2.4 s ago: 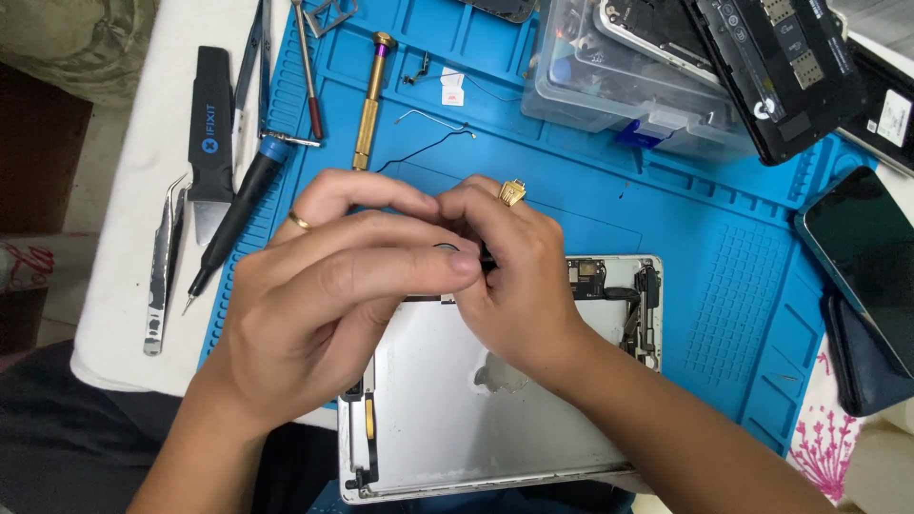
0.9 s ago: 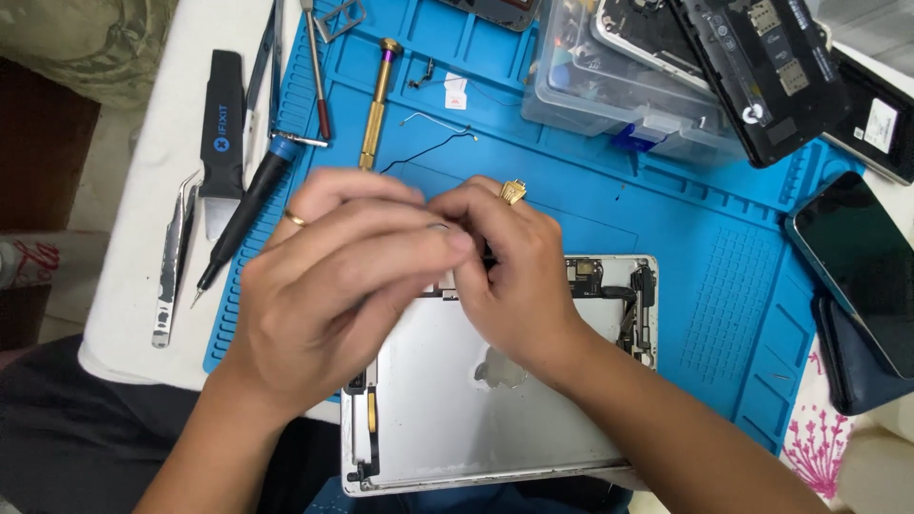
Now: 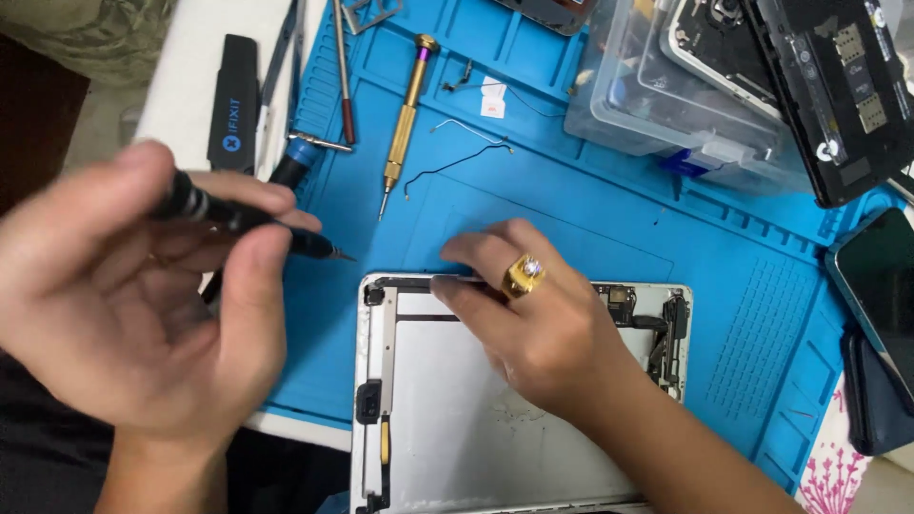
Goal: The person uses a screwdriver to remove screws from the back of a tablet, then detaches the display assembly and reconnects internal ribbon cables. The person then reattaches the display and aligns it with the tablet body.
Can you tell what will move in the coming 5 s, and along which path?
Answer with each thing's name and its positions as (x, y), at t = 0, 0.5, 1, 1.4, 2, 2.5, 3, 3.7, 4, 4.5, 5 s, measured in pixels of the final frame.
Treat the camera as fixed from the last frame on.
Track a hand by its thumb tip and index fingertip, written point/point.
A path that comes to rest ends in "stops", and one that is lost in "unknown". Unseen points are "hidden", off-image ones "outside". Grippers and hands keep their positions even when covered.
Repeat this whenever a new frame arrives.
black precision screwdriver: (246, 220) (247, 202) (271, 239) (311, 250) (324, 260) (327, 263) (339, 274) (328, 344) (701, 493) (523, 472) (573, 488)
open silver tablet body: (520, 400) (510, 413) (517, 432) (521, 427) (524, 425) (523, 425) (523, 422) (583, 437) (540, 388) (516, 397) (514, 405)
left hand: (265, 221)/(144, 156) (270, 199)/(177, 133) (295, 229)/(167, 164) (342, 248)/(208, 180) (356, 262)/(227, 202) (341, 264)/(241, 215) (350, 275)/(263, 225) (361, 330)/(364, 328) (645, 511)/(797, 505) outside/(548, 453) (586, 512)/(615, 435)
right hand: (447, 281)/(449, 276) (444, 297)/(451, 279) (400, 318)/(408, 285) (402, 316)/(422, 308) (400, 317)/(427, 310) (405, 306)/(430, 308) (395, 323)/(424, 295) (762, 420)/(753, 374) (700, 440)/(698, 409) (607, 511)/(642, 439) outside/(638, 445)

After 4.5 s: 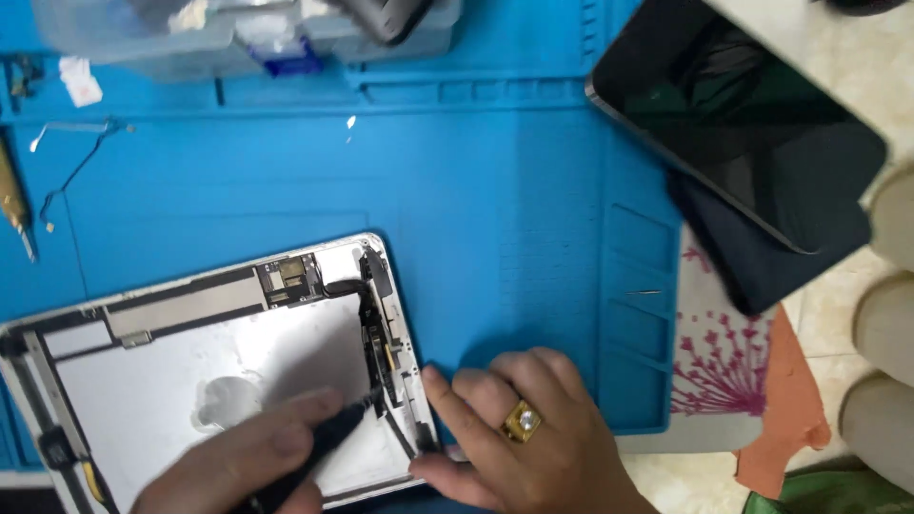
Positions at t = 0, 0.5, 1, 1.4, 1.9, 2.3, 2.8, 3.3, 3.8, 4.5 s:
black precision screwdriver: (311, 454) (314, 467) (329, 460) (367, 450) (370, 442) (369, 440) (388, 441) (379, 447) (386, 445) (369, 450)
open silver tablet body: (221, 393) (209, 404) (213, 404) (218, 406) (214, 412) (216, 414) stops
left hand: outside/(327, 428) (360, 482)/(361, 395) (370, 465)/(374, 381) (394, 469)/(377, 394) (389, 481)/(384, 395) (376, 476)/(391, 462) (392, 475)/(415, 467) (391, 480)/(420, 480) (406, 476)/(426, 470) (360, 459)/(397, 466)
right hand: (404, 470)/(430, 382) (400, 496)/(420, 392) (400, 496)/(419, 391) (404, 503)/(424, 396) (414, 484)/(424, 394) (405, 493)/(428, 396) (449, 442)/(426, 395) (415, 484)/(425, 395) (417, 488)/(430, 401) (406, 495)/(430, 399)

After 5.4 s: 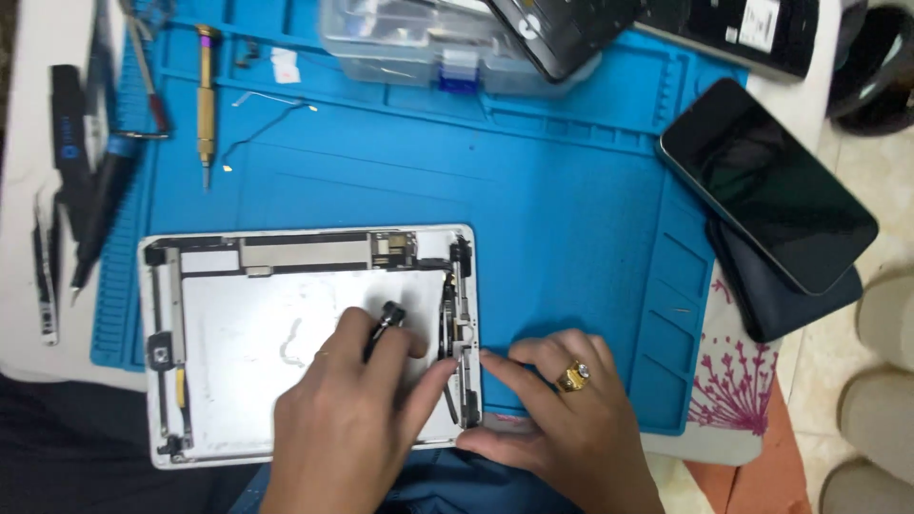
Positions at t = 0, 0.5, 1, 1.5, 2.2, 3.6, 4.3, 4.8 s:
black precision screwdriver: (380, 331) (424, 298) (436, 295) (93, 267) (160, 232) (133, 264) stops
open silver tablet body: (311, 343) (293, 346) (268, 362) (302, 339) (406, 326) (413, 324) (391, 365) (391, 365)
black-framed tablet glass panel: hidden outside outside outside outside outside (22, 138) (240, 235)
left hand: (450, 366)/(414, 351) (451, 344)/(438, 348) (434, 355)/(426, 343) outside (73, 298)/(55, 257) outside outside (212, 363)/(177, 335)
right hand: (454, 438)/(484, 357) (453, 434)/(479, 353) (452, 429)/(449, 354) (460, 416)/(429, 348) (527, 414)/(533, 320) (539, 351)/(553, 279) (636, 246)/(720, 172) (424, 455)/(384, 427)

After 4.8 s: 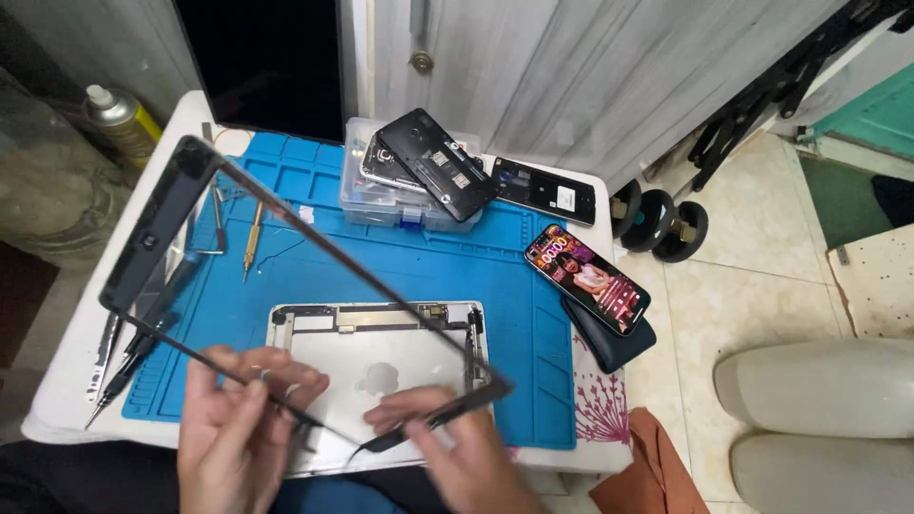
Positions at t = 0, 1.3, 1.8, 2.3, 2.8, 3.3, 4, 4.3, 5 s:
black-framed tablet glass panel: (300, 297) (354, 240) (358, 238) (360, 237) (360, 235) (362, 237) (365, 237) (369, 242) (370, 248)
left hand: (259, 386)/(240, 366) (287, 275)/(284, 265) (293, 277)/(290, 268) (296, 276)/(292, 267) (294, 275)/(287, 266) (296, 278)/(289, 269) (295, 281)/(284, 266) (299, 282)/(294, 266) (300, 286)/(295, 272)
right hand: (404, 423)/(379, 408) (438, 339)/(432, 311) (433, 334)/(427, 311) stops

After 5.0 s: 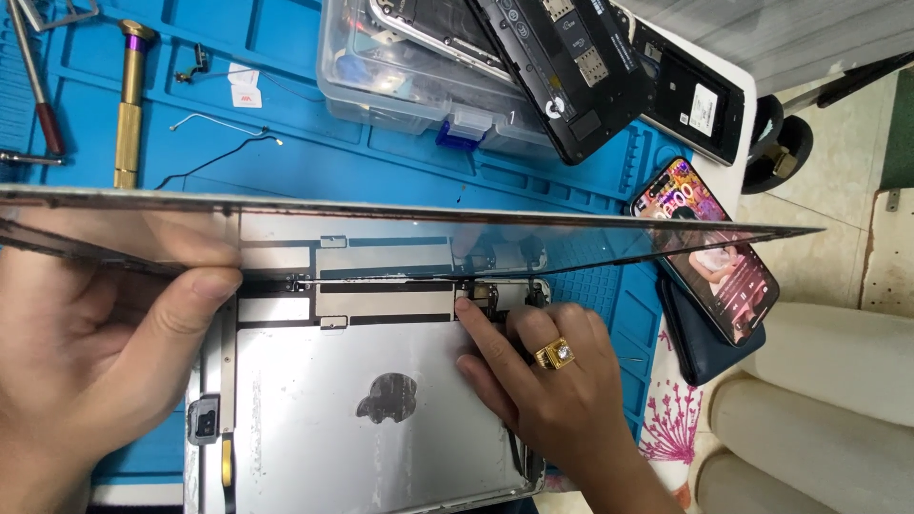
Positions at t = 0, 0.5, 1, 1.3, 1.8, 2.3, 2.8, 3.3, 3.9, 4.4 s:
black-framed tablet glass panel: (386, 240) (389, 248) (379, 231) (377, 234) (381, 248) (371, 230) (372, 220) (374, 221) (384, 210) (386, 209)
left hand: (230, 277)/(218, 238) (224, 283)/(204, 237) (216, 277)/(196, 247) (219, 276)/(196, 251) (221, 288)/(196, 243) (221, 275)/(194, 250) (216, 267)/(198, 241) (212, 266)/(191, 245) (218, 258)/(203, 228) (215, 258)/(199, 232)
right hand: (463, 354)/(463, 303) (462, 352)/(464, 301) (460, 349)/(463, 303) (461, 347)/(462, 300) (459, 333)/(463, 304) (460, 346)/(462, 303) (494, 343)/(466, 312) (466, 334)/(462, 301) (467, 335)/(461, 296) (469, 346)/(467, 315)

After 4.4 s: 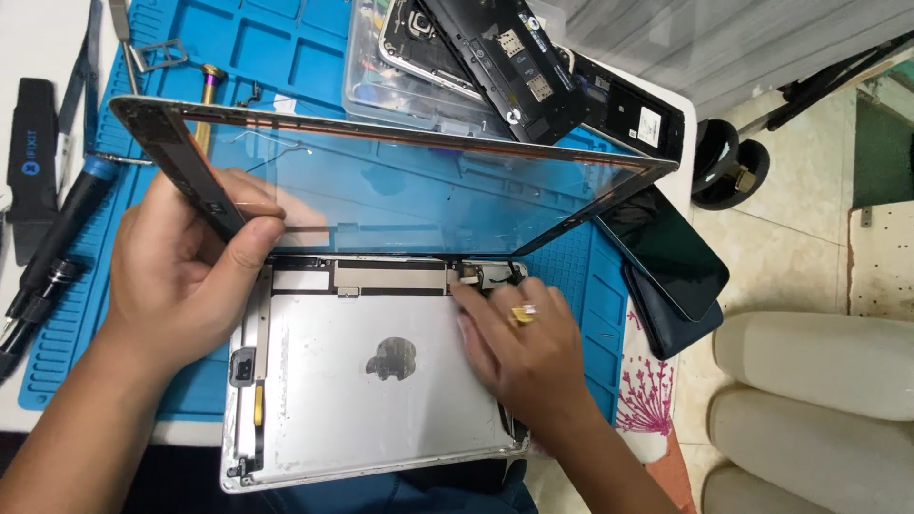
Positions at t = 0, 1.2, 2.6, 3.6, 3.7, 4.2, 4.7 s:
black-framed tablet glass panel: (393, 188) (382, 198) (395, 139) stops
left hand: (268, 222)/(258, 203) (270, 227)/(258, 209) (277, 174)/(245, 94) (203, 248)/(161, 193) (205, 248)/(164, 193) (220, 252)/(179, 196) (234, 257)/(218, 222)
right hand: (461, 311)/(458, 283) (486, 303)/(471, 279) (476, 312)/(472, 280) (508, 248)/(525, 257) (505, 252)/(517, 263) (499, 298)/(498, 278) (503, 294)/(502, 283)

